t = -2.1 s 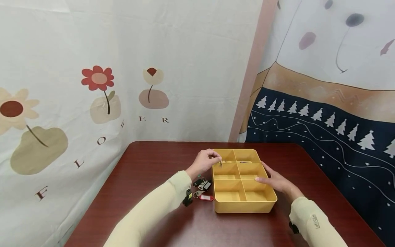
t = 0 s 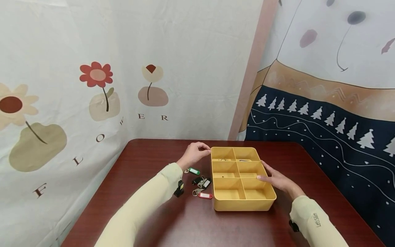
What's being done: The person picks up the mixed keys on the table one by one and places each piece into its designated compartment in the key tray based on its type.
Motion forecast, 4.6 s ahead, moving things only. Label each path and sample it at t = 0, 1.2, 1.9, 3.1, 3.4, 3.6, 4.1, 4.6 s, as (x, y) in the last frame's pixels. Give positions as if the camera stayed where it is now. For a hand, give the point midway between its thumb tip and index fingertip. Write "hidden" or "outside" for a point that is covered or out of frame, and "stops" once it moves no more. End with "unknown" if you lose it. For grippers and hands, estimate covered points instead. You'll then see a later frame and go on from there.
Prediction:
key with green tag: (193, 171) (193, 171) (193, 171) (193, 170) (194, 170) (194, 170) (194, 169) (191, 162)
left hand: (205, 152) (184, 155) (182, 165) (183, 171) (183, 171) (183, 171) (183, 168) (184, 159)

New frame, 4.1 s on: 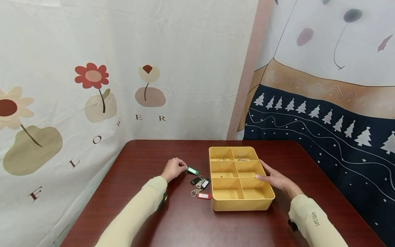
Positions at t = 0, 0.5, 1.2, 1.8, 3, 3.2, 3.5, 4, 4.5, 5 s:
key with green tag: (191, 170) (188, 164) (194, 156) (207, 152) (242, 158) (245, 160) (248, 162) hidden hidden hidden
left hand: (181, 169) (182, 159) (188, 151) (202, 146) (239, 151) (243, 153) (245, 155) (247, 157) (242, 154) (231, 150)

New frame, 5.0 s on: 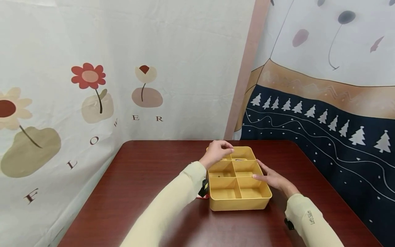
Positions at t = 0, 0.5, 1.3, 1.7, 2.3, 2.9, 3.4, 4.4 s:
left hand: (228, 150) (217, 149) (199, 154) (194, 163) (193, 174) (194, 177) (194, 178) (191, 169)

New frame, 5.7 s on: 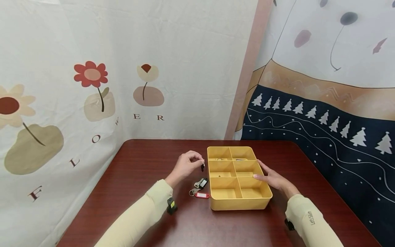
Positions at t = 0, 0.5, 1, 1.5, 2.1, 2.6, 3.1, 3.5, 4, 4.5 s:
key with black tag: (202, 167) (213, 171) (221, 177) (225, 182) (224, 196) stops
left hand: (198, 162) (210, 166) (218, 172) (222, 177) (223, 179) (219, 173) (206, 170) (198, 174) (194, 180) (194, 184)

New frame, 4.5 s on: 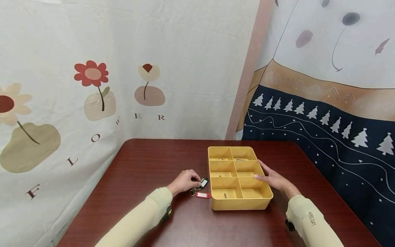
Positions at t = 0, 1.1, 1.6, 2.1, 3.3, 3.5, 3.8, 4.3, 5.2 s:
key with black tag and white label: (203, 183) (201, 177) (201, 172) (203, 169) (217, 174) (220, 176) (224, 180) (227, 183) (221, 194)
left hand: (195, 184) (195, 174) (195, 167) (196, 164) (212, 168) (215, 170) (219, 174) (223, 178) (211, 174)

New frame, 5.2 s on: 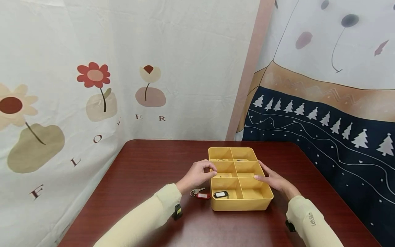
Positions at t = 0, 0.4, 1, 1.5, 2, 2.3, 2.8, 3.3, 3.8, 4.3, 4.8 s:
key with red tag: (201, 194) (201, 194) (201, 194) (201, 195) (201, 195) (201, 195) (201, 191) (200, 180) (205, 174) (216, 171) (227, 169)
left hand: (211, 174) (199, 177) (191, 188) (190, 194) (190, 195) (190, 195) (192, 186) (194, 175) (199, 170) (209, 165) (222, 164)

